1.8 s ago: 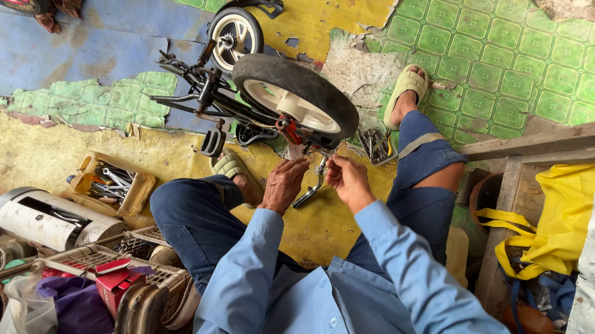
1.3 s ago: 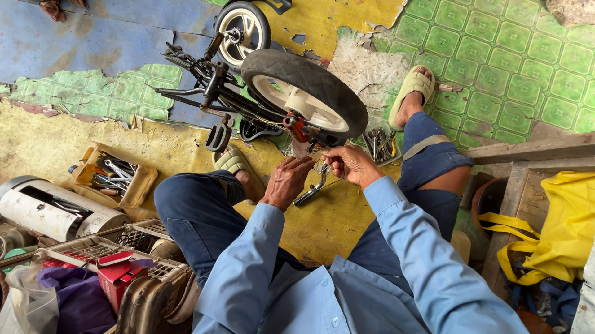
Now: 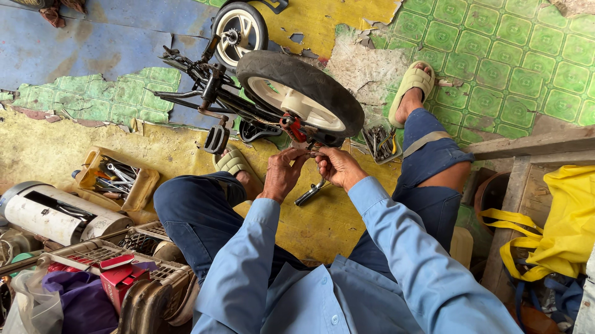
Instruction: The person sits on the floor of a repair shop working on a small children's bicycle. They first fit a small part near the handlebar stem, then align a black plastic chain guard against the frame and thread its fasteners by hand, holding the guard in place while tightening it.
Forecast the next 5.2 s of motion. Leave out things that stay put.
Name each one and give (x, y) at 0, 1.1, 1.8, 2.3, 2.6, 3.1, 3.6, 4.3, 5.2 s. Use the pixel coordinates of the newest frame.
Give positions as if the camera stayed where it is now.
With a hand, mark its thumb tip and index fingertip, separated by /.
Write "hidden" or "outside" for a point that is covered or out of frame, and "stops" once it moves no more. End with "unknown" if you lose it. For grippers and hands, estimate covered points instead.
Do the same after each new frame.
thin metal brake cable: (314, 155) (326, 161) (335, 168) (328, 159) (322, 152) (313, 147) (309, 149) (307, 152) (310, 158)
left hand: (306, 156)/(307, 151) (303, 152)/(303, 147) (304, 152)/(304, 144) (295, 151)/(299, 145) (296, 151)/(299, 146) (297, 154)/(300, 150) (298, 155)/(301, 150) (299, 153)/(300, 148) (293, 150)/(295, 149)
right hand: (317, 145)/(317, 151) (314, 165)/(312, 166) (332, 177)/(332, 179) (332, 165)/(331, 163) (322, 151)/(320, 151) (316, 144)/(316, 141) (312, 146)/(309, 144) (308, 150)/(304, 148) (312, 173)/(308, 166)

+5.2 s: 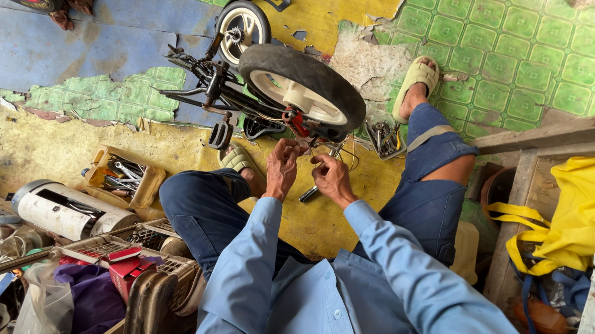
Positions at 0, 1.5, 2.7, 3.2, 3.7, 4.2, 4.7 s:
left hand: (296, 146)/(299, 146) (301, 159)/(303, 153) (303, 166)/(305, 163) (315, 170)/(311, 168) (308, 171)/(307, 169) (301, 173)/(305, 168) (304, 170)/(304, 165)
right hand: (316, 170)/(312, 162) (316, 154)/(312, 153) (320, 147)/(319, 140) (315, 143)/(316, 141) (315, 151)/(317, 148) (313, 151)/(315, 148) (312, 152)/(316, 142)

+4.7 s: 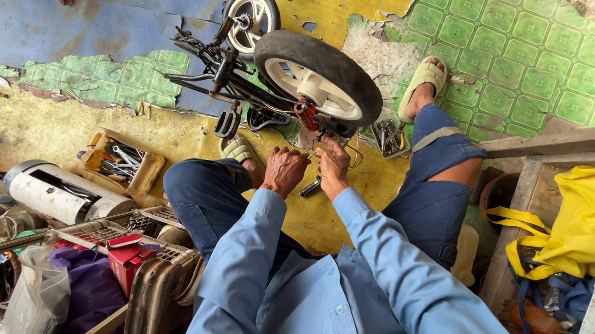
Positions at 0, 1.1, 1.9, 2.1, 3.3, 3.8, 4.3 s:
left hand: (307, 164)/(307, 158) (308, 167)/(308, 165) (314, 162)/(318, 159) (314, 164)/(314, 159) (310, 149)/(309, 145) (314, 152)/(317, 147) (316, 154)/(314, 151)

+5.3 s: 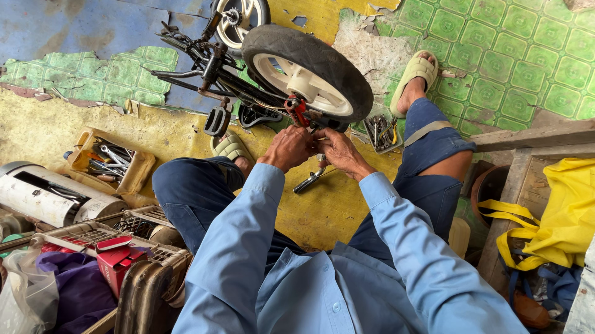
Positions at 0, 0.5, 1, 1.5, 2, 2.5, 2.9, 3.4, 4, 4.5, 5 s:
left hand: (313, 150)/(308, 146) (309, 150)/(306, 143) (307, 151)/(310, 147) (313, 154)/(303, 143) (320, 155)/(305, 153) (304, 144)/(306, 148) (297, 139)/(304, 150) (295, 136)/(303, 145) (304, 147)/(302, 138) (306, 147)/(303, 127) (304, 143)/(306, 137)
right hand: (320, 144)/(312, 140) (324, 151)/(315, 140) (320, 154)/(312, 138) (317, 156)/(316, 135) (312, 161)/(322, 138) (316, 162)/(317, 143) (317, 161)/(318, 147) (309, 163)/(309, 150) (315, 150)/(317, 137) (317, 149)/(323, 125) (320, 139)/(315, 122)

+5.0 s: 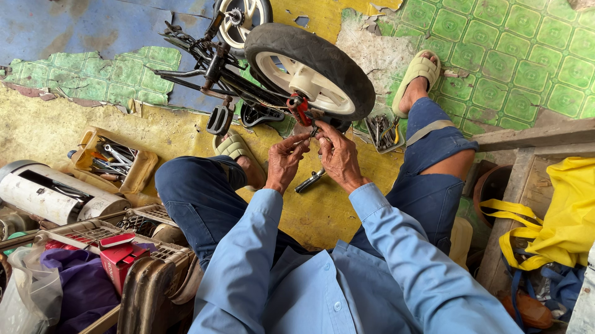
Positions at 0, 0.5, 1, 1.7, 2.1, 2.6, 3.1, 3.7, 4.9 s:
left hand: (306, 142)/(308, 136) (310, 143)/(309, 135) (309, 138)/(309, 136) (316, 143)/(312, 139) (317, 146)/(314, 133) (315, 145)/(320, 135) (313, 145)/(318, 135) (312, 138)/(314, 134) (313, 139)/(313, 136)
right hand: (322, 138)/(317, 121) (316, 145)/(317, 122) (322, 140)/(318, 127) (318, 133)/(323, 139) (323, 131)/(322, 138) (323, 131)/(322, 138) (322, 129)/(322, 134) (324, 140)/(318, 126) (323, 148)/(320, 128)

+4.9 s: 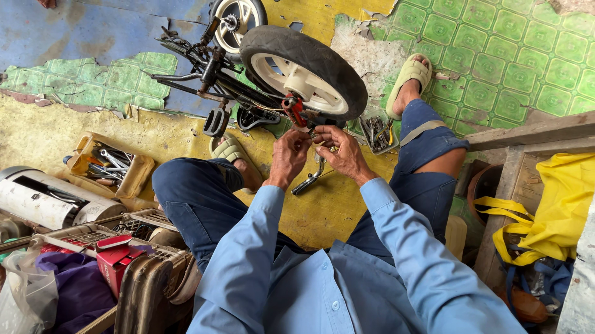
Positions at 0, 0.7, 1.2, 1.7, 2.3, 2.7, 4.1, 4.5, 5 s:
thin metal brake cable: (311, 139) (307, 138) (307, 137) (308, 138) (318, 148) (322, 150) (329, 157) (332, 154) (341, 179)
left hand: (308, 141)/(308, 138) (302, 138)/(305, 136) (305, 139)/(305, 139) (299, 132)/(300, 134) (294, 135)/(296, 139) (293, 137)/(291, 137) unknown
right hand: (318, 150)/(316, 130) (312, 139)/(310, 131) (311, 135)/(310, 132) (315, 142)/(313, 127) (319, 152)/(314, 147) (319, 155)/(314, 149) (318, 170)/(312, 165) (321, 163)/(317, 157) (351, 97)/(361, 73)

